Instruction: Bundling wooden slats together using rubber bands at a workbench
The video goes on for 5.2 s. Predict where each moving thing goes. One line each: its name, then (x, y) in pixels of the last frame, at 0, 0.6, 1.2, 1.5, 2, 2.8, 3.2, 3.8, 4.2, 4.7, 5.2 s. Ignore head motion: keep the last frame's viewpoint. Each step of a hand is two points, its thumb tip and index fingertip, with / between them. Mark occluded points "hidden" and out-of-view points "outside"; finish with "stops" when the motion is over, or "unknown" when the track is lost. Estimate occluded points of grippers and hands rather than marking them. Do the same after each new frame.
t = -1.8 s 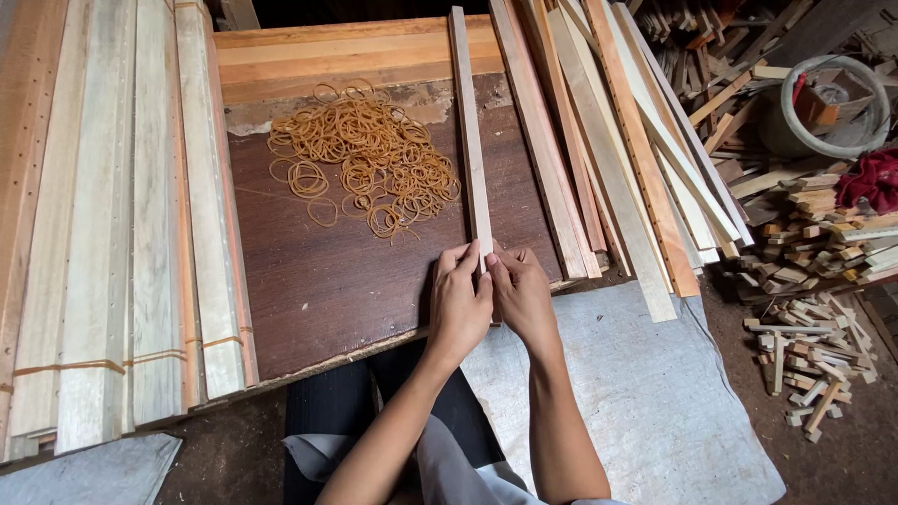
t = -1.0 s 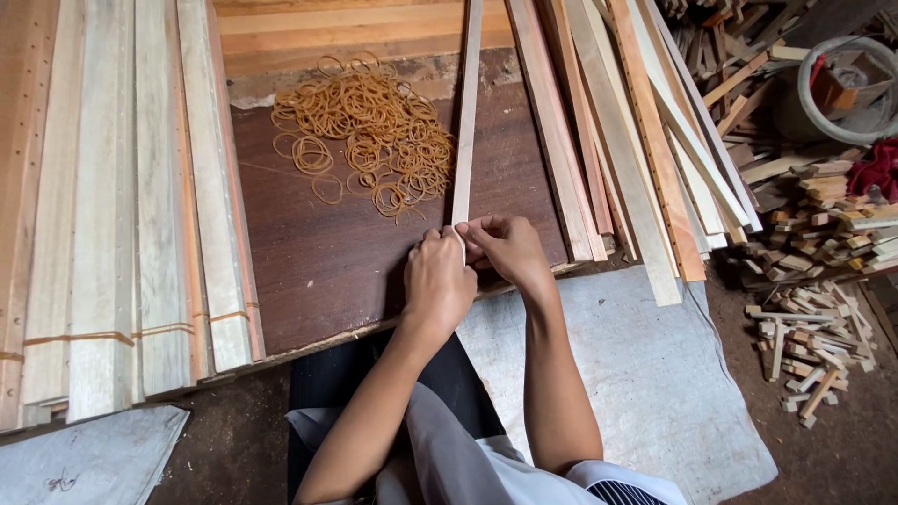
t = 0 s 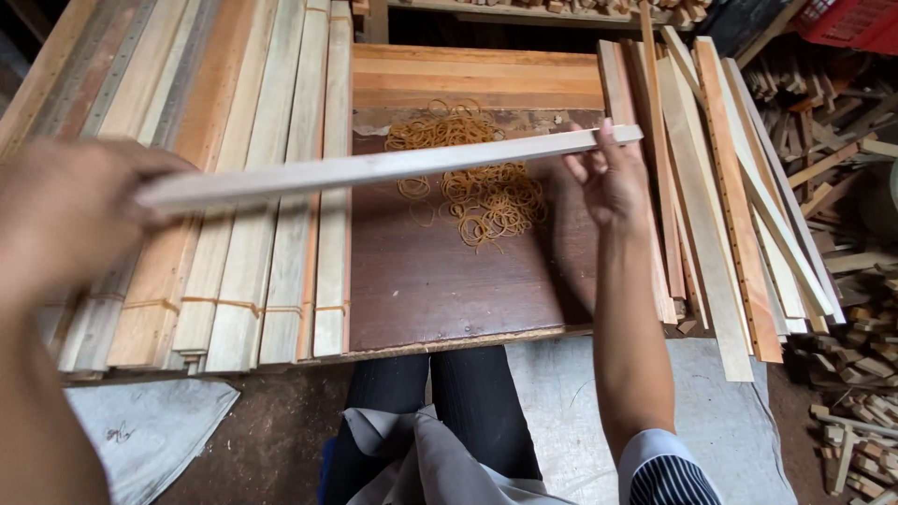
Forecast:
bundle of pale grey wooden slats with holes: (386, 167) (300, 173) (284, 159) (276, 161) (261, 166) (258, 189) (259, 198) (263, 200) (264, 202) (254, 204) (270, 207)
tan rubber band: hidden hidden hidden hidden hidden hidden (511, 217) (536, 208) (543, 199) (487, 202) (529, 207)
left hand: (165, 216)/(199, 182) (290, 186)/(306, 109) (443, 181)/(429, 158) (456, 167)/(431, 156) (451, 187)/(433, 161) (436, 204)/(426, 190) (437, 210)/(426, 197) (435, 214)/(427, 205) (435, 218)/(427, 213) (439, 214)/(428, 212) (441, 221)/(428, 213)
right hand: (601, 123)/(589, 129) (527, 140)/(544, 151) (521, 133)/(531, 138) (539, 140)/(527, 148) (540, 150)/(531, 157) (496, 215)/(508, 212) (515, 202)/(509, 204) (547, 199)/(533, 191) (546, 194)/(533, 169) (466, 285)/(456, 281) (582, 233)/(559, 210)

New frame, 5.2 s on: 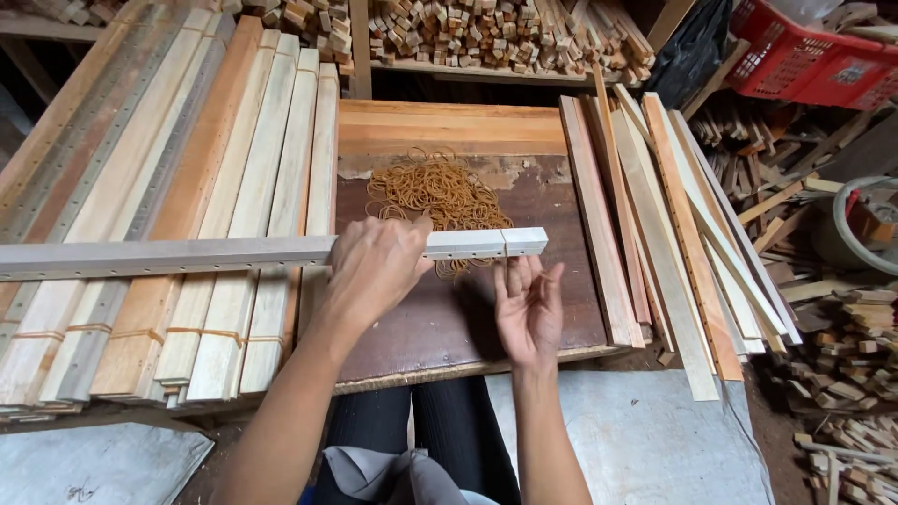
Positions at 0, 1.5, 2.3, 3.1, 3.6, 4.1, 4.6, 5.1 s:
bundle of pale grey wooden slats with holes: (260, 252) (376, 191) (547, 232) (197, 237) (224, 228) (232, 233) (238, 231) (240, 234)
tan rubber band: (504, 247) hidden hidden outside hidden hidden hidden hidden
left hand: (422, 262)/(409, 255) (473, 315)/(468, 247) (479, 294)/(485, 272) (273, 250)/(273, 202) (418, 228)/(420, 225) (423, 231)/(421, 230) (420, 233)/(421, 230) (419, 238)/(421, 233)
right hand: (554, 270)/(531, 249) (494, 304)/(485, 316) (581, 190)/(573, 187) (496, 210)/(493, 206) (492, 207)/(488, 208) (446, 256)/(448, 247) (474, 232)/(473, 227) (504, 217)/(514, 195)

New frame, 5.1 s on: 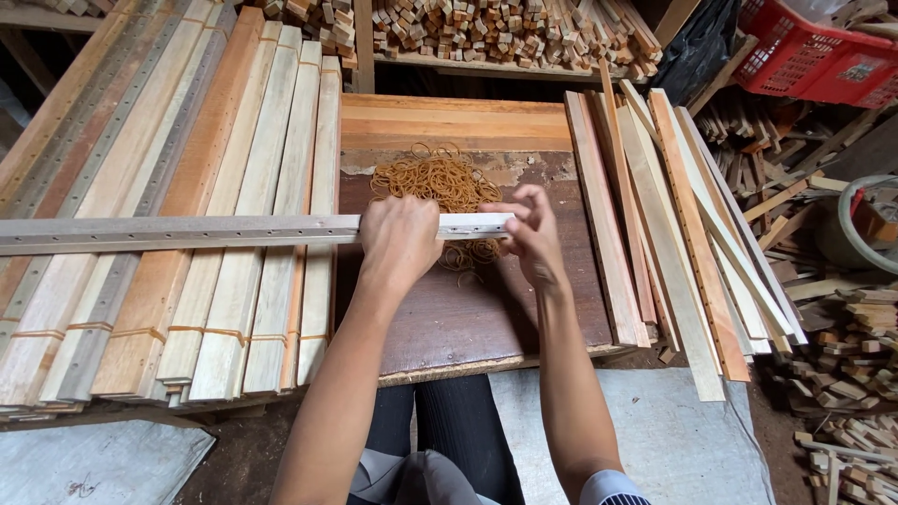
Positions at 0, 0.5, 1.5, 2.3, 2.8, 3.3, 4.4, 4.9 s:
bundle of pale grey wooden slats with holes: (239, 231) (244, 226) (234, 235) (223, 247) (299, 202) (269, 214) (175, 206) (320, 103)
tan rubber band: hidden hidden hidden outside (130, 69) hidden hidden hidden
tan rubber band: (508, 227) (467, 225) (490, 234) (479, 302) (472, 346) hidden hidden (166, 338)
left hand: (420, 237)/(423, 232) (419, 228)/(421, 225) (424, 245)/(424, 238) (433, 286)/(436, 281) (423, 299)/(437, 273) (303, 299)/(312, 259) (168, 276)/(189, 254) (435, 295)/(448, 255)
right hand: (506, 217)/(516, 194) (450, 285)/(473, 255) (511, 220)/(501, 210) (455, 314)/(467, 313) (455, 311)/(443, 345) (283, 304)/(294, 255) (142, 328)/(186, 255) (424, 303)/(425, 268)

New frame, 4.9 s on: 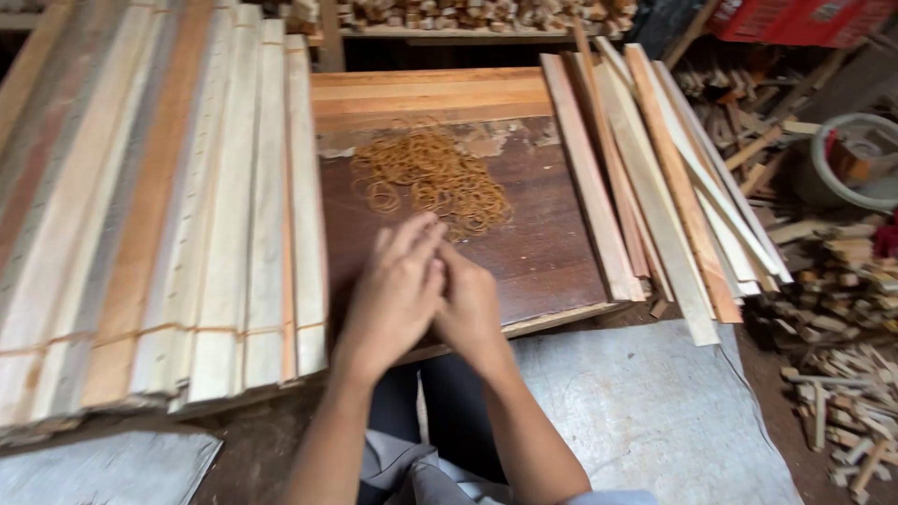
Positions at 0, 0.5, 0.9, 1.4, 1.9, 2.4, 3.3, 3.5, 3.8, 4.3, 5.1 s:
pinkish wooden slat: (584, 175) (588, 156) (564, 165) (502, 170) (497, 189) (497, 189) (489, 155) (486, 163) (486, 160) (486, 163) (490, 175)
pale cream wooden slat: (654, 203) (654, 203) (654, 203) (654, 203) (651, 190) (640, 186) (505, 155) (500, 162) (501, 166) (499, 170) (502, 190)
left hand: (434, 265)/(442, 224) (589, 269)/(582, 228) (570, 270)/(565, 233) (536, 289)/(527, 248) (690, 281)/(672, 248) (687, 272)/(673, 249) (549, 249)/(522, 226) (537, 252)/(509, 227) (536, 256)/(508, 231) (536, 259)/(509, 234) (537, 265)/(502, 239)
right hand: (423, 275)/(420, 240) (598, 270)/(607, 252) (561, 277)/(578, 251) (527, 293)/(526, 260) (678, 282)/(682, 257) (686, 287)/(682, 257) (530, 264)/(535, 243) (524, 261)/(525, 247) (524, 265)/(524, 255) (528, 267)/(527, 254) (520, 267)/(519, 247)

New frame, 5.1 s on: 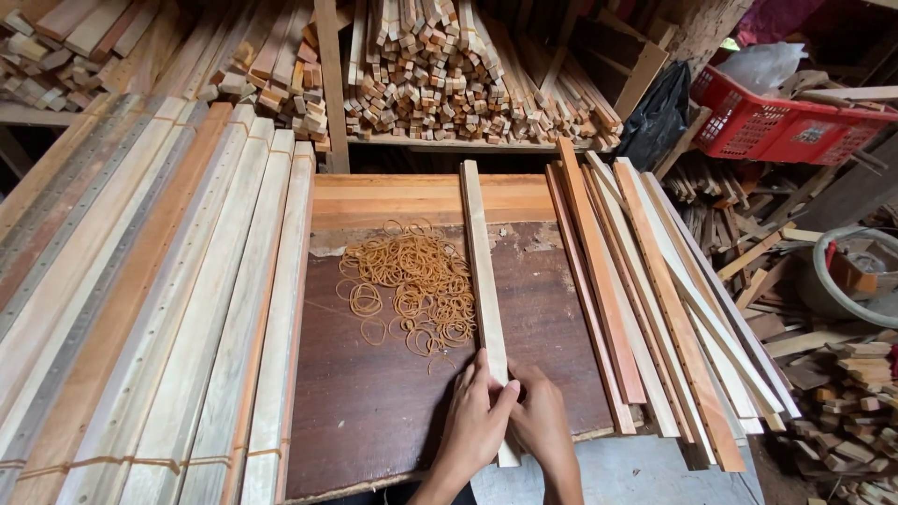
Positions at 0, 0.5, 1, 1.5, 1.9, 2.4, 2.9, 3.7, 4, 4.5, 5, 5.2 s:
pinkish wooden slat: (474, 281) (489, 302) (489, 344) (477, 339) (342, 288) (182, 306) (187, 310) (192, 314) (197, 312) (197, 315) (187, 318) (179, 316)
pale cream wooden slat: (487, 295) (496, 307) (496, 343) (474, 337) (322, 280) (162, 293) (187, 297) (191, 303) (196, 301) (194, 304) (178, 305) (167, 302)
left hand: (514, 384)/(481, 349) (503, 400)/(491, 356) (486, 451)/(480, 391) (399, 418)/(380, 404) (147, 349)/(155, 321) outside/(27, 290) (386, 319)/(378, 265) (409, 315)/(375, 289) (399, 309)/(379, 286) (387, 307)/(375, 291) stops
right hand: (496, 382)/(498, 358) (505, 374)/(492, 361) (500, 333)/(482, 325) (538, 296)/(535, 277) (554, 240)/(562, 259) (448, 252)/(455, 263) (472, 254)/(443, 273) (463, 258)/(446, 281) (464, 258)/(445, 281) (452, 300)/(462, 299) (398, 318)/(410, 309) (389, 324)/(399, 322)

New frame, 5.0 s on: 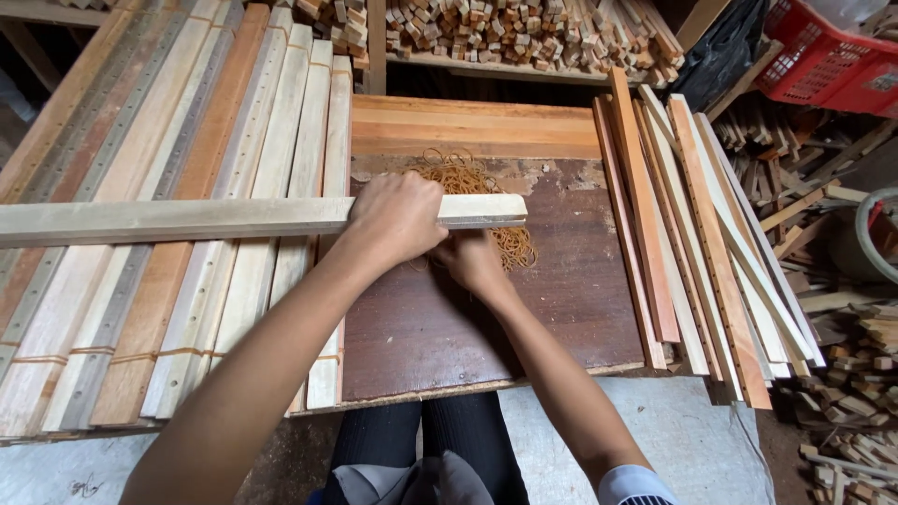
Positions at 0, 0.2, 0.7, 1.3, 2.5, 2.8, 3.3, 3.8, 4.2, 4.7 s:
pinkish wooden slat: (239, 231) (229, 228) (228, 232) (231, 238) (235, 247) (222, 247) (236, 256) (372, 192) (614, 175) (678, 233)
pale cream wooden slat: (239, 215) (228, 211) (227, 214) (231, 222) (234, 230) (220, 230) (236, 238) (380, 180) (649, 214) (679, 248)
tan rubber band: hidden hidden (518, 244) (512, 240) (514, 256) (508, 264) hidden hidden hidden hidden
left hand: (436, 225)/(425, 220) (434, 229)/(422, 220) (431, 234)/(417, 221) (444, 243)/(433, 231) (451, 276)/(434, 257) (451, 283)/(438, 261) (444, 317)/(442, 284) (535, 375)/(523, 295) (602, 334)/(540, 281) (595, 376)/(554, 333)
right hand: (438, 247)/(448, 240) (429, 252)/(437, 252) (522, 233)/(519, 218) (502, 219)/(501, 194) (510, 243)/(507, 233) (506, 304)/(498, 254) (460, 325)/(472, 323) (518, 335)/(507, 349) (536, 330)/(538, 307) (644, 280)/(631, 257)

